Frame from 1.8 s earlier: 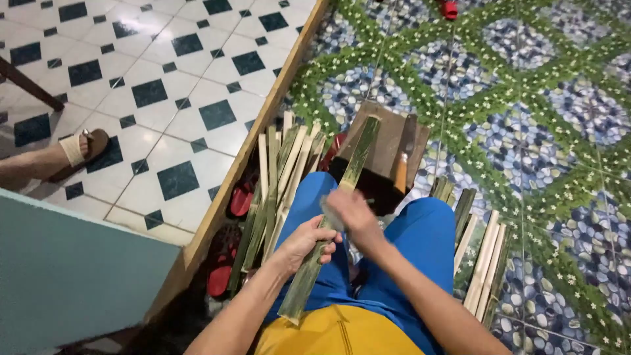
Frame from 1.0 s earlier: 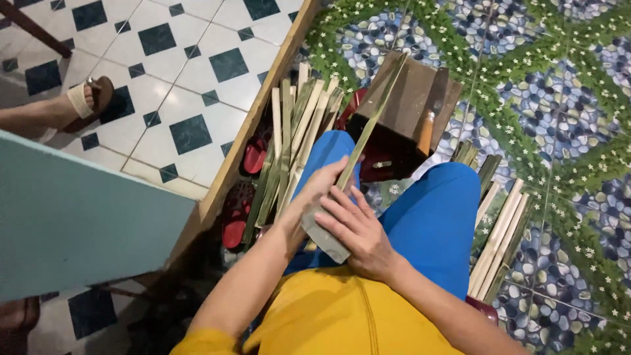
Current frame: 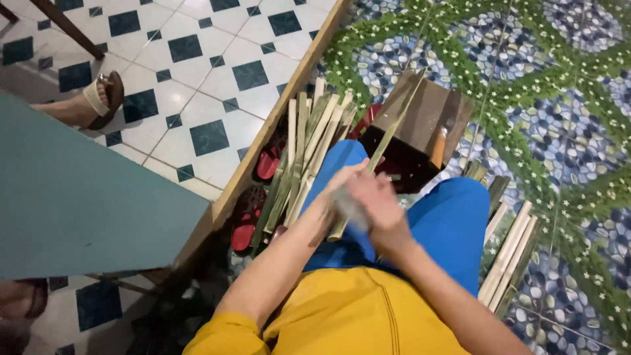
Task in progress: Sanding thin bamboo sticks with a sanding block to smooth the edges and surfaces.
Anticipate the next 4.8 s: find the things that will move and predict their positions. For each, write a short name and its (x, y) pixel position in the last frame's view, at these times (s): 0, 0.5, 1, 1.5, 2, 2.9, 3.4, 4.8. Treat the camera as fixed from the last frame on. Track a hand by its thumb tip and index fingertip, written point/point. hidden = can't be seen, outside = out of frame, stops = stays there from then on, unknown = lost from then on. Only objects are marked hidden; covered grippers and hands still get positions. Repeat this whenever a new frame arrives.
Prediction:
green and pale bamboo strip: (378, 156) (371, 170) (370, 166) (369, 167) (360, 163) (364, 158) (369, 161) (368, 151)
grey sanding block: (350, 209) (351, 228) (351, 204) (386, 132) (365, 153) (345, 195) (347, 226) (356, 202)
left hand: (372, 161)/(375, 173) (349, 193)/(353, 198) (354, 190)/(355, 200) (349, 194)/(362, 192) (342, 186)/(354, 194) (334, 184)/(347, 194) (342, 186)/(358, 199) (353, 186)/(354, 195)
right hand: (368, 203)/(349, 186) (367, 218)/(348, 200) (365, 196)/(347, 182) (403, 145)/(391, 118) (373, 154)/(367, 133) (346, 198)/(339, 194) (349, 236)/(335, 230) (376, 199)/(357, 179)

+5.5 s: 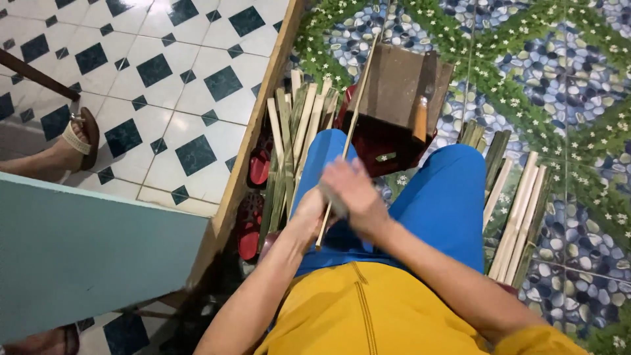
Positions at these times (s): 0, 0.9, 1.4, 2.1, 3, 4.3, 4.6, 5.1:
green and pale bamboo strip: (351, 133) (341, 162) (338, 165) (345, 141) (344, 139) (341, 139) (343, 136) (346, 137)
grey sanding block: (333, 200) (347, 153) (354, 132) (370, 88) (379, 58) (376, 60) (359, 89) (365, 87)
left hand: (333, 190)/(335, 190) (329, 184)/(340, 192) (331, 177)/(343, 179) (328, 169)/(344, 173) (328, 175)/(343, 173) (325, 177)/(337, 170) (330, 169)/(341, 180) (331, 172)/(341, 180)
right hand: (337, 190)/(322, 172) (355, 151)/(340, 146) (364, 131)/(347, 129) (373, 83)/(365, 81) (391, 61)/(384, 39) (394, 76)/(380, 44) (373, 91)/(355, 76) (390, 98)/(367, 70)

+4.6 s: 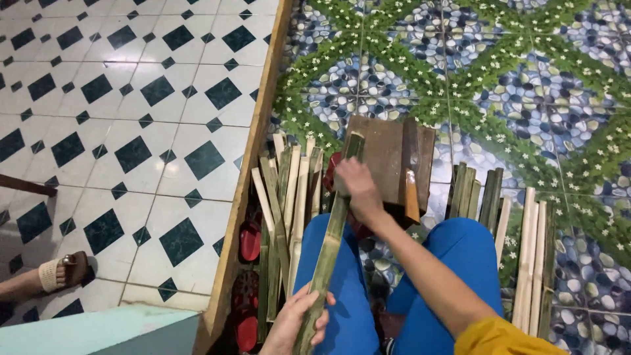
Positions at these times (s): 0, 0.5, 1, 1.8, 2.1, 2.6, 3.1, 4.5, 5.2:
green and pale bamboo strip: (330, 245) (333, 244) (324, 243) (327, 256) (325, 270) (325, 284) (344, 248) (340, 259) (326, 275)
grey sanding block: (341, 180) (348, 172) (346, 160) (354, 165) (334, 241) (326, 287) outside (327, 311) (326, 265)
left hand: (320, 288)/(333, 298) (322, 290)/(334, 296) (305, 291)/(322, 276) (306, 294)/(328, 280) (314, 289)/(321, 303) (323, 286)/(321, 305) (341, 254)/(353, 245) (329, 274)/(332, 279) (317, 269)/(339, 286)
right hand: (356, 181)/(336, 168) (375, 180)/(347, 156) (352, 160)/(342, 147) (371, 169)/(350, 154) (346, 243)/(325, 237) (337, 288)/(315, 273) outside (333, 298)/(320, 280) (329, 266)/(319, 245)

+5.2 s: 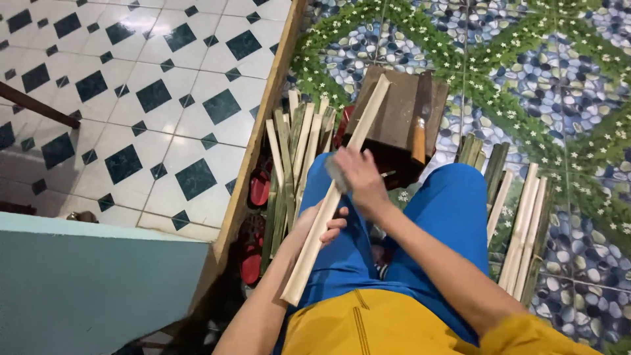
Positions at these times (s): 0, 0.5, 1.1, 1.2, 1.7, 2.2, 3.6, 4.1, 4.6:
green and pale bamboo strip: (334, 193) (335, 201) (342, 187) (342, 185) (346, 180) (346, 180) (339, 195) (344, 181) (351, 174)
grey sanding block: (337, 175) (356, 151) (380, 108) (385, 95) (378, 111) (381, 104) (354, 154) (326, 229) (353, 172)
left hand: (327, 188)/(345, 203) (329, 222)/(330, 206) (330, 220)/(330, 213) (329, 216)/(333, 214) (332, 210)/(338, 215) (332, 209)/(336, 216) (335, 196)/(348, 205) (332, 202)/(332, 210) (331, 221)/(349, 217)
right hand: (340, 176)/(333, 156) (364, 145)/(352, 135) (392, 115)/(385, 92) (396, 113)/(390, 83) (393, 123)/(382, 100) (398, 119)/(384, 90) (369, 158)/(351, 141) (342, 212)/(319, 200) (348, 167)/(349, 168)

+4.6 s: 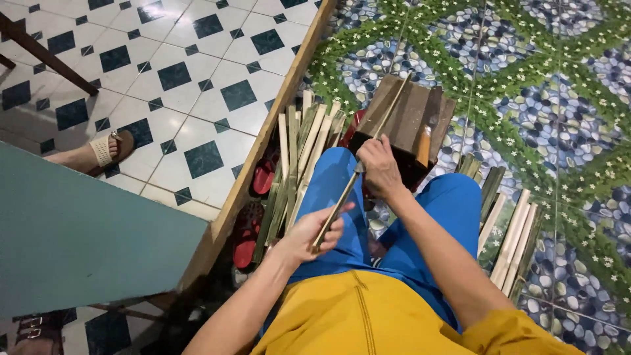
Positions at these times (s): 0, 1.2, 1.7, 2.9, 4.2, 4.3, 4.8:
green and pale bamboo strip: (361, 164) (369, 159) (376, 152) (376, 147) (349, 191) (347, 185) (353, 172)
grey sanding block: (362, 165) (340, 233) (342, 233) (342, 219) (375, 139) (363, 153) (380, 122)
left hand: (337, 204)/(353, 204) (351, 198)/(355, 206) (343, 195)/(352, 209) (345, 212)/(347, 214) (347, 203)/(358, 203) (344, 200)/(357, 200) (337, 199)/(351, 203)
right hand: (358, 159)/(358, 161) (340, 230)/(333, 223) (351, 226)/(339, 223) (350, 210)/(338, 193) (383, 144)/(371, 129) (367, 150)/(362, 136) (395, 128)/(385, 104)

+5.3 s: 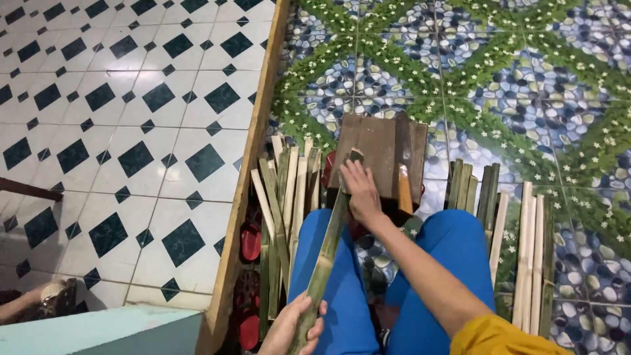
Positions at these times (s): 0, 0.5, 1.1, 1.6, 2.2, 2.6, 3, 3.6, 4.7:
green and pale bamboo strip: (327, 253) (329, 254) (327, 250) (326, 254) (321, 265) (319, 278) (321, 283) (333, 249) (344, 238)
grey sanding block: (346, 179) (352, 163) (363, 163) (351, 157) (347, 166) (333, 222) (330, 254) (315, 324) outside
left hand: (311, 292)/(325, 308) (314, 292)/(332, 310) (308, 293)/(315, 284) (308, 291)/(314, 284) (308, 289)/(316, 279) (311, 289)/(323, 273) (316, 267)/(330, 270) (318, 289)/(321, 305) (336, 261)/(350, 274)
right hand: (366, 181)/(344, 159) (368, 173)/(353, 153) (379, 178)/(370, 145) (366, 166)/(350, 143) (362, 177)/(346, 155) (340, 223)/(325, 213) (333, 253)/(320, 244) (320, 318)/(305, 302) outside

